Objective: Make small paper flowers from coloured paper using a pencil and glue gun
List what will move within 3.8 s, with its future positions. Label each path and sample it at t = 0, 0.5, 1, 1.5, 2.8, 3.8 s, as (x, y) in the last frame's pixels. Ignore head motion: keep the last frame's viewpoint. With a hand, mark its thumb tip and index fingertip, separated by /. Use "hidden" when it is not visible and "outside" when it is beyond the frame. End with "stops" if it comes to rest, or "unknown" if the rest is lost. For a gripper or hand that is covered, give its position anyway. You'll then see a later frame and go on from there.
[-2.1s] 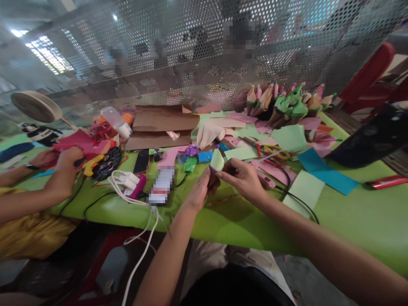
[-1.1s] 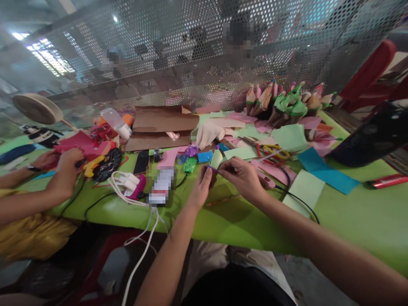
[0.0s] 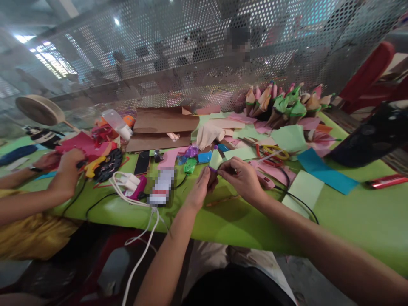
green paper swirl flower on brown cone with purple band: (214, 167) (204, 164) (202, 163) (201, 164) hidden (200, 164)
right hand: (219, 170)/(220, 175) (218, 171)/(211, 170) (212, 182)/(202, 168) (209, 186)/(200, 174) (207, 192)/(199, 178) (208, 191)/(198, 175)

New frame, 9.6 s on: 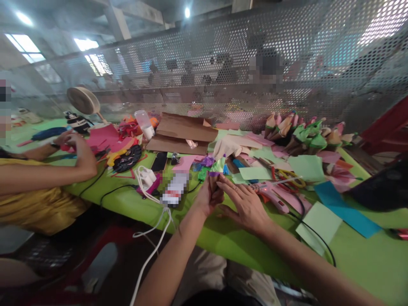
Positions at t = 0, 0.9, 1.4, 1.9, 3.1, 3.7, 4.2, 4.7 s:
green paper swirl flower on brown cone with purple band: (217, 173) (219, 169) (220, 168) (222, 167) (227, 167) (230, 168) stops
left hand: (211, 167)/(215, 186) (222, 174)/(218, 181) (223, 179)/(218, 178) (223, 179)/(217, 179) (224, 181)/(219, 180) (222, 182)/(219, 177) stops
right hand: (221, 203)/(216, 185) (223, 201)/(218, 186) (228, 197)/(221, 189) (231, 197)/(224, 192) (234, 195)/(225, 191) stops

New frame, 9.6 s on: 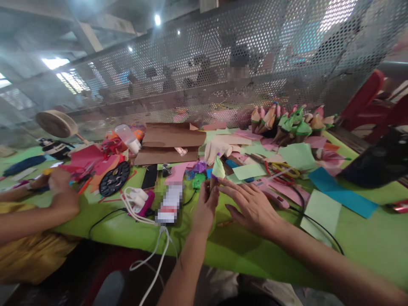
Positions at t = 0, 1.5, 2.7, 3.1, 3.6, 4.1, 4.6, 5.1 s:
green paper swirl flower on brown cone with purple band: hidden (214, 174) (226, 179) (223, 176) (215, 172) stops
right hand: (229, 201)/(216, 188) (230, 200)/(219, 187) (224, 194)/(226, 186) (228, 192)/(226, 179) (223, 205)/(221, 195) (224, 202)/(221, 191) (225, 202)/(220, 188) (223, 205)/(218, 193)

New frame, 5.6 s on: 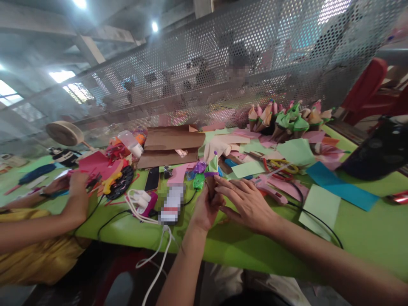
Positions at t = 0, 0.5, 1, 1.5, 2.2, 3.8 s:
green paper swirl flower on brown cone with purple band: (212, 173) (212, 173) (211, 173) (210, 171) (231, 179) (226, 170)
left hand: (207, 181)/(218, 180) (209, 179)/(217, 186) (208, 179)/(216, 184) (211, 182)/(218, 182) (233, 190)/(231, 187) (225, 186)/(227, 188)
right hand: (221, 203)/(215, 192) (222, 201)/(216, 190) (221, 202)/(216, 191) (227, 194)/(223, 181) (224, 192)/(227, 182) (218, 186)/(225, 180)

